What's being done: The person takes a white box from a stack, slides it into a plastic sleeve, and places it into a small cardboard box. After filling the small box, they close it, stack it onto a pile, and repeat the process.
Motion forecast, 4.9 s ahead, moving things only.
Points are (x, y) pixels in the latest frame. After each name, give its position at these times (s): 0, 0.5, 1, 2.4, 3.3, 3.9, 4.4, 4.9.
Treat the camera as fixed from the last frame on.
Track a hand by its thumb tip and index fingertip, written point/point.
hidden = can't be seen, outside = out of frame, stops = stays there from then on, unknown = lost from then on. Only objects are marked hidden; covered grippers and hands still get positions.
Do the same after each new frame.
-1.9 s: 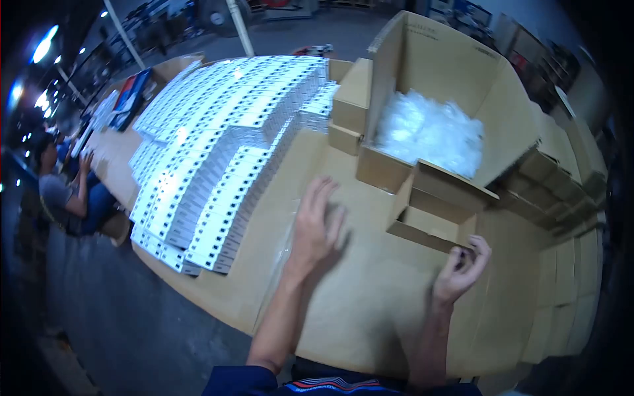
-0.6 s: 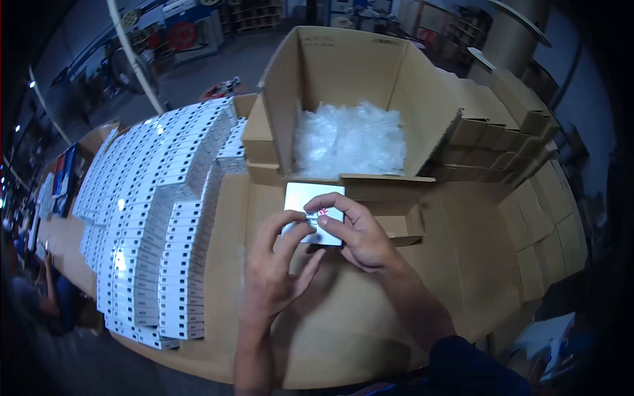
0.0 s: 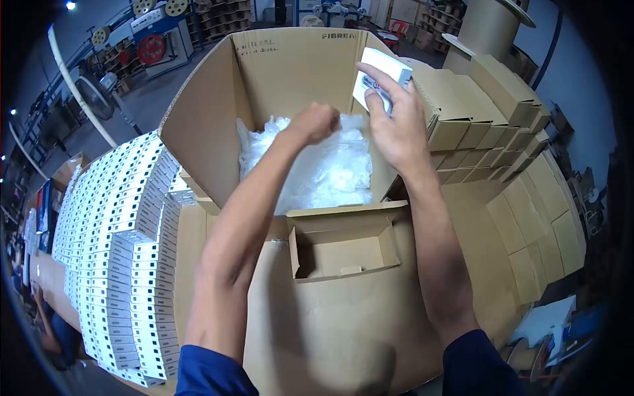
white box: (381, 81) (361, 95) (360, 102) (371, 90) (425, 337) (426, 331) (406, 338) (370, 339)
clear plastic sleeve: hidden (299, 85) (308, 101) (315, 105) (338, 360) (344, 355) stops
left hand: (338, 128)/(333, 121) (278, 83)/(277, 86) (273, 89)/(263, 105) (281, 83)/(262, 97) (352, 366)/(340, 355) (355, 362)/(345, 350) (355, 362)/(345, 354) (352, 362)/(341, 348)
right hand: (372, 92)/(363, 67) (315, 97)/(336, 91) (341, 98)/(338, 109) (359, 89)/(350, 103) (416, 350)/(435, 349) (418, 342)/(431, 343) (398, 354)/(414, 347) (368, 352)/(378, 341)

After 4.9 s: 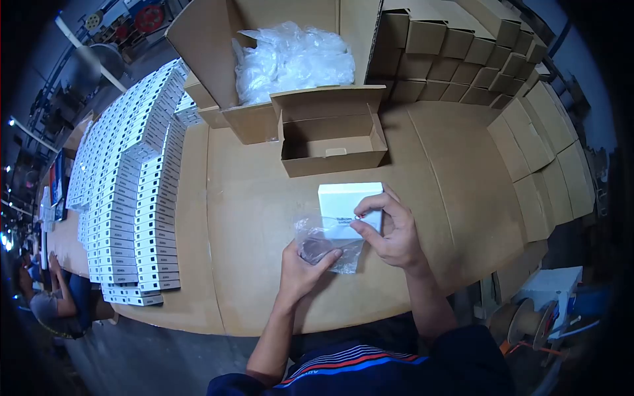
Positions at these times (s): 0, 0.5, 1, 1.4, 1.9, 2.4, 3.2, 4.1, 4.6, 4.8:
white box: (350, 210) (325, 221) (321, 222) (330, 231) (341, 232) (334, 235) (337, 157) (374, 129) (385, 135) (372, 134)
clear plastic sleeve: (330, 246) (329, 246) (325, 239) (327, 231) (338, 231) (332, 230) (335, 153) (374, 129) (385, 135) (372, 134)
left hand: (338, 254)/(328, 239) (303, 236)/(317, 225) (291, 232)/(308, 218) (294, 235)/(300, 201) (321, 226)/(329, 223) (296, 218)/(304, 203) (305, 208)/(282, 172) (315, 193)/(283, 159) (284, 199)/(254, 158) (202, 178)/(182, 154)
right hand: (350, 229)/(359, 211) (350, 229)/(346, 188) (357, 220)/(353, 216) (369, 214)/(362, 210) (364, 222)/(353, 219) (339, 249)/(338, 227) (354, 177)/(365, 169) (375, 134)/(383, 128) (371, 153)/(382, 134) (321, 127)/(331, 94)

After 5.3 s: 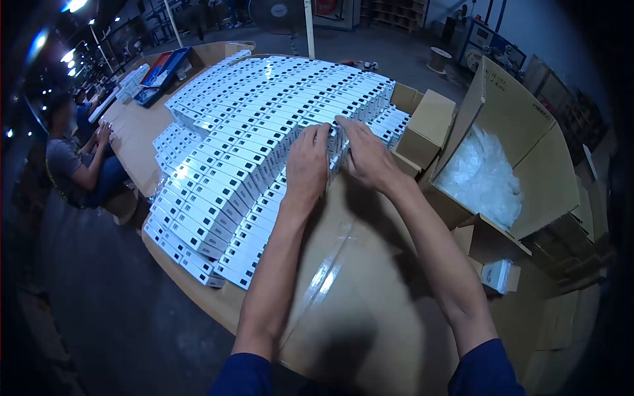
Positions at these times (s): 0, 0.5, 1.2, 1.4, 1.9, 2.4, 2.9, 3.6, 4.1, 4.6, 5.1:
white box: (331, 134) (345, 169) (550, 171) (546, 167) (540, 230) (472, 328) (475, 337) stops
clear plastic sleeve: hidden hidden (493, 154) (500, 142) (518, 215) (446, 328) (459, 345) (456, 342) (464, 337) stops
left hand: (324, 149)/(328, 123) (338, 195)/(343, 181) (492, 145)/(478, 135) (501, 135)/(491, 127) (505, 205)/(501, 201) (441, 308)/(434, 301) (461, 336)/(477, 326) (460, 326)/(467, 322) (469, 327)/(481, 315) (461, 340)/(471, 325) (464, 343)/(469, 320)
right hand: (352, 150)/(342, 119) (367, 187)/(385, 142) (541, 171)/(543, 159) (535, 164)/(540, 152) (527, 242)/(522, 241) (455, 339)/(454, 336) (457, 349)/(461, 347) (456, 346)/(460, 345) (461, 347)/(465, 347) (471, 344)/(462, 344) (465, 344)/(462, 343)

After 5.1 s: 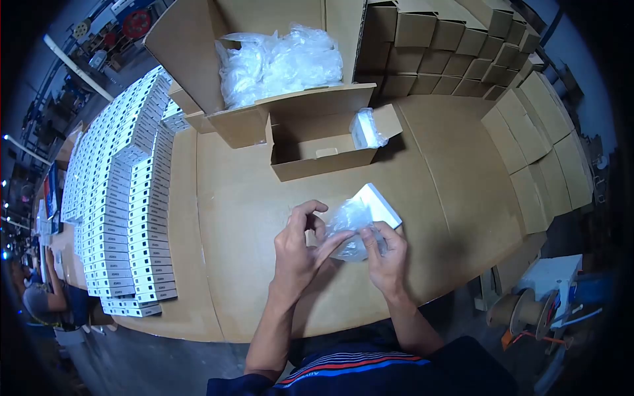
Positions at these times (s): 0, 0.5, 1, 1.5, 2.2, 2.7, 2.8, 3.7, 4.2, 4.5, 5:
white box: (372, 212) (373, 218) (394, 178) (340, 199) (313, 205) (320, 222) (322, 220) (323, 231) (332, 230) (333, 241) (332, 243)
clear plastic sleeve: (347, 231) (333, 230) (333, 233) (325, 229) (319, 237) (318, 225) (319, 220) (321, 228) (330, 228) (331, 236) (332, 246)
left hand: (346, 233)/(319, 208) (318, 243)/(293, 196) (342, 252)/(321, 225) (336, 247)/(314, 218) (293, 223)/(304, 210) (280, 223)/(283, 190) (283, 225)/(286, 189) (300, 214)/(318, 222) (313, 241)/(301, 205) (312, 239)/(320, 221) (320, 250)/(322, 227)
right hand: (359, 232)/(361, 230) (354, 243)/(363, 235) (407, 189)/(434, 152) (358, 206)/(350, 196) (347, 205)/(333, 180) (351, 208)/(345, 201) (354, 208)/(348, 203) (334, 236)/(330, 222) (338, 235)/(343, 216) (341, 242)/(337, 222) (342, 249)/(337, 230)

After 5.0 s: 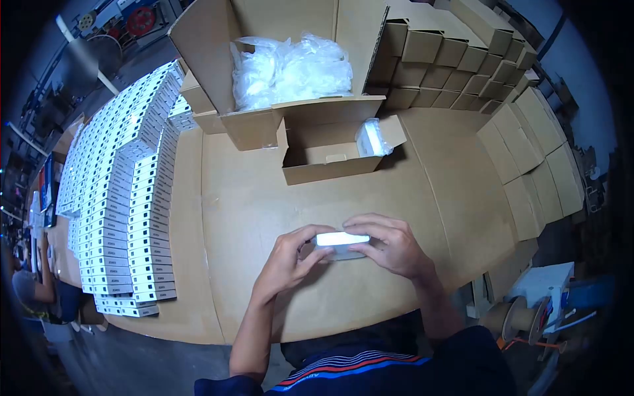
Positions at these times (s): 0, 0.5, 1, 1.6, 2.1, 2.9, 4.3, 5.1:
white box: (342, 244) (339, 225) (369, 130) (363, 141) stops
clear plastic sleeve: (341, 247) (337, 227) (368, 129) (362, 141) stops
white box: hidden hidden hidden hidden hidden (126, 155) (315, 47) (338, 217)
clear plastic sleeve: hidden hidden hidden hidden hidden hidden (273, 47) (310, 246)
left hand: (331, 250)/(333, 228) (326, 228)/(316, 190) (298, 202)/(286, 162) (297, 205)/(282, 164) (138, 153)/(120, 133) (132, 176)/(123, 165) (245, 56)/(243, 47) (274, 232)/(291, 236)
right hand: (352, 248)/(348, 230) (359, 233)/(354, 220) (370, 146)/(375, 137) (368, 149)/(372, 145) (166, 151)/(149, 131) (136, 155)/(142, 129) (303, 48)/(293, 54) (334, 235)/(334, 237)

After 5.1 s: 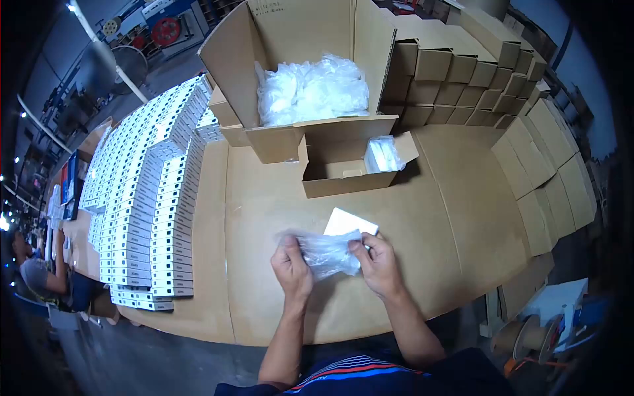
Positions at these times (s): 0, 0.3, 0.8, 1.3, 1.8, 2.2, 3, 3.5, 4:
white box: (351, 227) (368, 223) (364, 239) (376, 231) (398, 203) (351, 219) (322, 228) (322, 236) (330, 240)
clear plastic sleeve: (323, 252) (336, 246) (339, 254) (329, 243) (337, 260) (335, 260) (330, 258) (328, 258) (328, 239)
left hand: (291, 238)/(306, 242) (327, 242)/(311, 231) (329, 239)/(324, 237) (333, 272)/(320, 241) (345, 276)/(327, 251) (342, 274)/(328, 249) (342, 267)/(322, 239) (293, 246)/(308, 236) (298, 243)/(306, 220)
right hand: (346, 244)/(346, 246) (358, 243)/(363, 241) (354, 262)/(360, 255) (360, 256)/(364, 251) (408, 212)/(430, 182) (367, 229)/(370, 208) (350, 217)/(325, 217) (354, 231)/(350, 220) (358, 230)/(355, 219)

